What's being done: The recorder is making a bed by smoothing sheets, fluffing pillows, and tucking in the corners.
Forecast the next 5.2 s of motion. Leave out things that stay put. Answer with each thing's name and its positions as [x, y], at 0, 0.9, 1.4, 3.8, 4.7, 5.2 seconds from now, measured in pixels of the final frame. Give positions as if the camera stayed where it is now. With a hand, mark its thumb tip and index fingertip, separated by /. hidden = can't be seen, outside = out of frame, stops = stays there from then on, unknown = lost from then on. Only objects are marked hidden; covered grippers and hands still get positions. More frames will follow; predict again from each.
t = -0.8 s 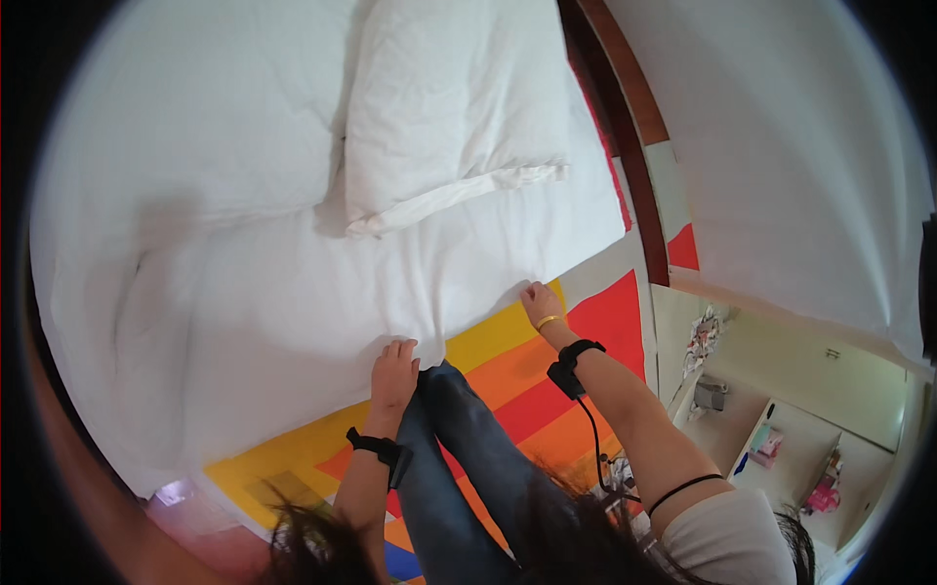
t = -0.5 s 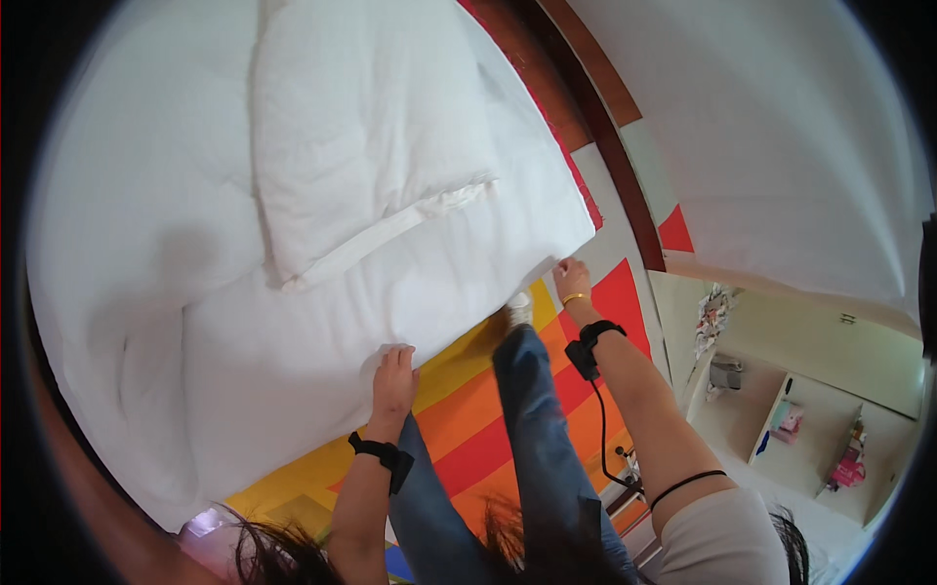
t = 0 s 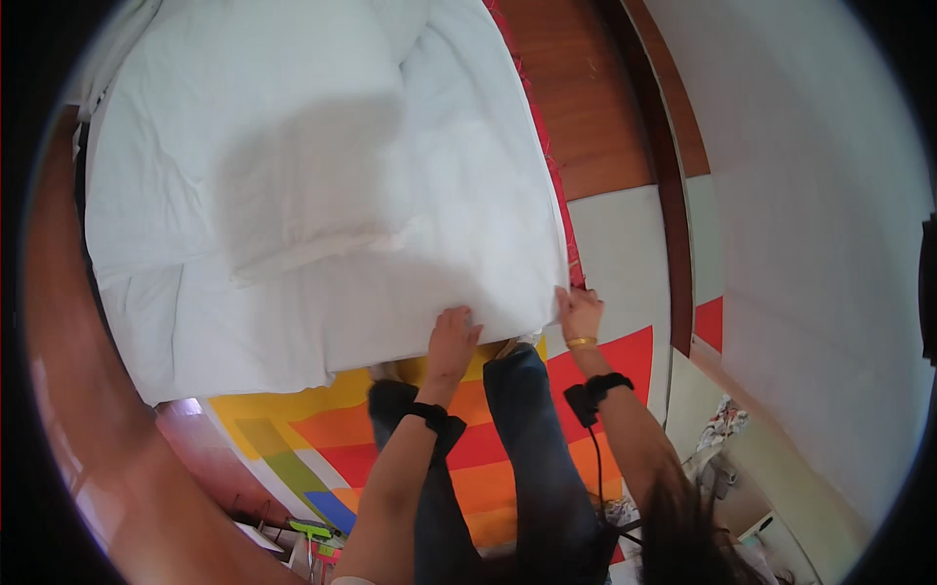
white bed sheet: [454, 205] [438, 150] [436, 105] outside outside outside
left hand: [479, 329]/[469, 313] [528, 332]/[521, 307] [488, 293]/[475, 280] [489, 1]/[489, 5] outside outside
right hand: [563, 291]/[571, 301] [589, 241]/[597, 245] [654, 282]/[658, 279] outside outside outside

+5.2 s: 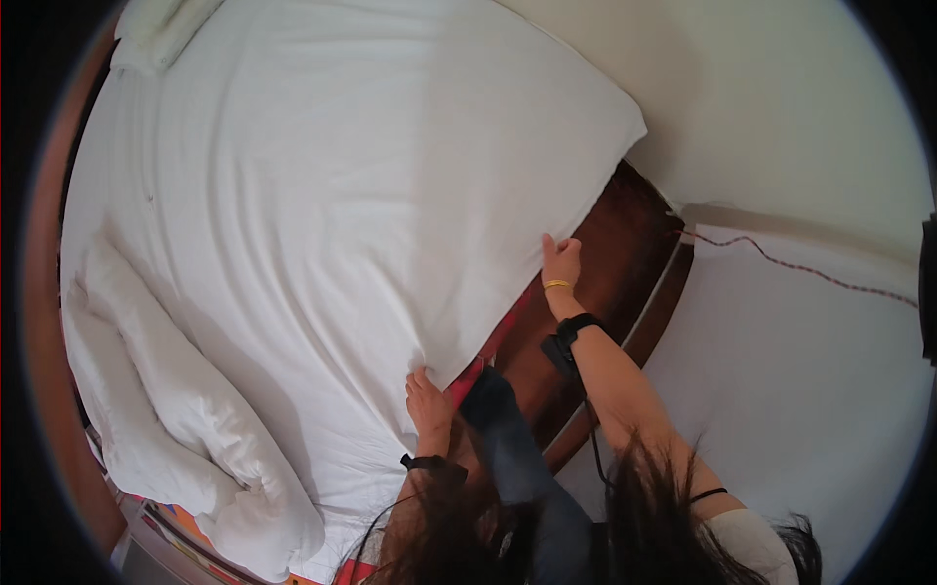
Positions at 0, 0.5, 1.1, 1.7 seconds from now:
white bed sheet: [344, 212] [343, 195] [367, 181] [366, 194]
left hand: [447, 385]/[423, 367] [463, 391]/[461, 390] [509, 375]/[503, 354] [520, 349]/[513, 299]
right hand: [548, 236]/[559, 247] [578, 217]/[584, 230] [621, 155]/[613, 168] [633, 142]/[656, 146]

